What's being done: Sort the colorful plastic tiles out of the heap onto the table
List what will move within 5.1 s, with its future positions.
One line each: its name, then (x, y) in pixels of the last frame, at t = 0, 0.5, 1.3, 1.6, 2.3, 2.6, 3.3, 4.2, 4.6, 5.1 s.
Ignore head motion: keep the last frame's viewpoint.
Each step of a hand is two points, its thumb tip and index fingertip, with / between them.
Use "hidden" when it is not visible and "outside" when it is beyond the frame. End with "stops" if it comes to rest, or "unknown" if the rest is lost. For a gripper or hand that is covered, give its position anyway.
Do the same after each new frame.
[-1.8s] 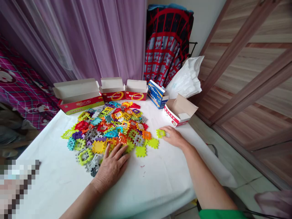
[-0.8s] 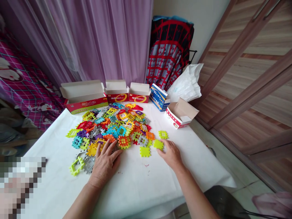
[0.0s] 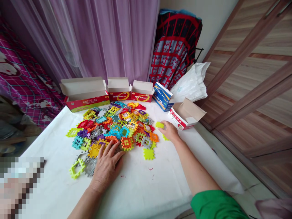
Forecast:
lime green window tile: (166, 137) (166, 137) (173, 133) (171, 134) stops
solid lime green tile: (160, 125) (159, 126) (159, 126) (159, 126) (159, 126) (159, 126) (159, 126) (159, 126) (159, 125) (152, 121)
left hand: (121, 157)/(125, 153) (121, 158)/(125, 153) (121, 158)/(124, 152) (120, 157)/(125, 152) (79, 126)/(75, 123) (89, 120)/(90, 118) (99, 106)/(97, 104) (94, 147)/(91, 139) (87, 138)/(88, 134) (99, 154)/(90, 139)
right hand: (160, 128)/(160, 123) (166, 132)/(163, 131) (172, 136)/(171, 134) (169, 134)/(168, 133) (144, 115)/(143, 114) (135, 116)/(134, 115) (133, 104)/(134, 103) (139, 131)/(137, 125) (158, 129)/(158, 123) (148, 126)/(150, 119)

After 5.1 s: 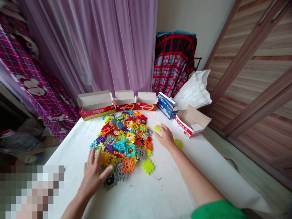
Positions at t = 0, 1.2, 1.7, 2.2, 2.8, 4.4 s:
solid lime green tile: (148, 166) (148, 166) (140, 147) (146, 142) (146, 140) hidden
heap of colorful plastic tiles: (122, 143) (121, 128) stops
large red and green cardboard box: (97, 106) (97, 106) (97, 106) (97, 106) (92, 105) (68, 127)
small red cardboard box: (125, 102) (125, 102) (125, 102) (125, 102) (125, 102) (111, 93)
left hand: (110, 163)/(102, 148) (115, 153)/(112, 140) (126, 151)/(127, 143) (110, 137)/(112, 133) (87, 112)/(86, 114) (110, 102)/(108, 104)
right hand: (154, 134)/(156, 128) (150, 142)/(146, 141) (142, 153)/(141, 145) (148, 147)/(148, 141) (149, 147)/(150, 141) unknown

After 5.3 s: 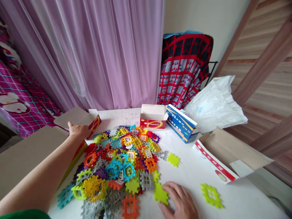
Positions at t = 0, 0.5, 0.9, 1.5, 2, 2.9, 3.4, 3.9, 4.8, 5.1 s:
solid lime green tile: (173, 160) (173, 160) (173, 160) (173, 160) (173, 160) (173, 160) (173, 160) (173, 160) (175, 160) (172, 180)
solid lime green tile: (161, 194) (161, 194) (161, 194) (161, 194) (161, 194) (161, 195) (171, 194) (173, 158) (175, 159) (172, 179)
white and red cardboard box: (229, 156) (229, 156) (229, 153) (221, 149) (221, 154) stops
left hand: (91, 129)/(87, 134) (96, 158)/(96, 150) (96, 185)/(90, 169) (98, 184)/(93, 172) (97, 184)/(94, 172) (97, 189)/(93, 175) (92, 196)/(87, 182) stops
right hand: (163, 201)/(163, 187) (188, 188)/(184, 186) (221, 171)/(219, 160) (212, 161)/(205, 152) (174, 139)/(171, 134) (165, 198)/(164, 189) (173, 197)/(173, 188) (173, 162)/(174, 156) (174, 163)/(176, 157) (173, 182)/(173, 174)

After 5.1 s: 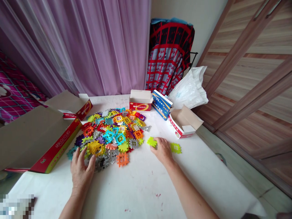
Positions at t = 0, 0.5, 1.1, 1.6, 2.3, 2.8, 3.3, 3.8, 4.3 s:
lime green window tile: (176, 148) (176, 148) (176, 148) (159, 131) stops
gray window tile: (133, 144) (133, 144) (133, 144) (133, 144) (135, 146) (140, 161) stops
green four-pane window tile: hidden hidden hidden hidden (133, 146) (133, 146) (131, 147) (132, 147) (150, 145)
right hand: (153, 145)/(154, 140) (153, 146)/(154, 141) (176, 152)/(174, 145) (157, 134)/(158, 130) (132, 151)/(132, 144) (137, 165)/(137, 158) (133, 150)/(131, 144) (132, 151)/(131, 146) (149, 149)/(148, 144)

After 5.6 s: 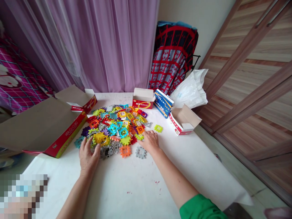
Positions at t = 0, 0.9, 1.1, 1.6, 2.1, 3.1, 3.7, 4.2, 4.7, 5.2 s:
lime green window tile: (140, 137) (160, 131) (166, 126) (159, 127) stops
solid lime green tile: (125, 140) (125, 140) (125, 140) (125, 140) (125, 140) (127, 142) (156, 135) (153, 137) stops
right hand: (139, 140)/(142, 137) (161, 135)/(163, 130) (165, 130)/(167, 125) (160, 131)/(160, 126) (160, 130)/(159, 126) (129, 147)/(129, 138) (156, 141)/(159, 133) (155, 142)/(157, 135) (155, 141)/(155, 135) (156, 154)/(156, 149)

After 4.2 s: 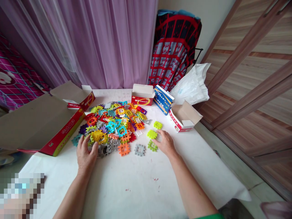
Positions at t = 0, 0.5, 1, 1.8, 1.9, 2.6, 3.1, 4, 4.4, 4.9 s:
lime green window tile: (158, 126) (158, 126) (158, 126) (158, 126) (158, 126) (158, 126) (157, 124) (152, 115) stops
white and red cardboard box: (184, 117) (184, 117) (184, 117) (184, 117) (184, 117) (184, 117) (184, 117) (184, 117) (184, 115) (210, 132)
green four-pane window tile: (153, 145) (153, 145) (153, 145) (148, 144) (149, 141) (166, 133) stops
lime green window tile: (158, 125) (158, 125) (158, 125) (158, 125) (158, 125) (158, 125) (157, 123) (152, 114) stops
left hand: (97, 141)/(91, 135) (96, 141)/(90, 135) (96, 141)/(90, 135) (136, 151)/(140, 147) (134, 151)/(139, 147) (142, 147)/(146, 143) (142, 147)/(146, 144) (142, 147)/(145, 143) stops
right hand: (154, 139)/(156, 132) (155, 139)/(155, 132) (155, 151)/(155, 146) (148, 147)/(150, 143) (149, 144)/(150, 140) (166, 136)/(167, 134) (157, 128)/(157, 122) (151, 117)/(154, 113) (174, 121)/(177, 118) (202, 139)/(202, 142)

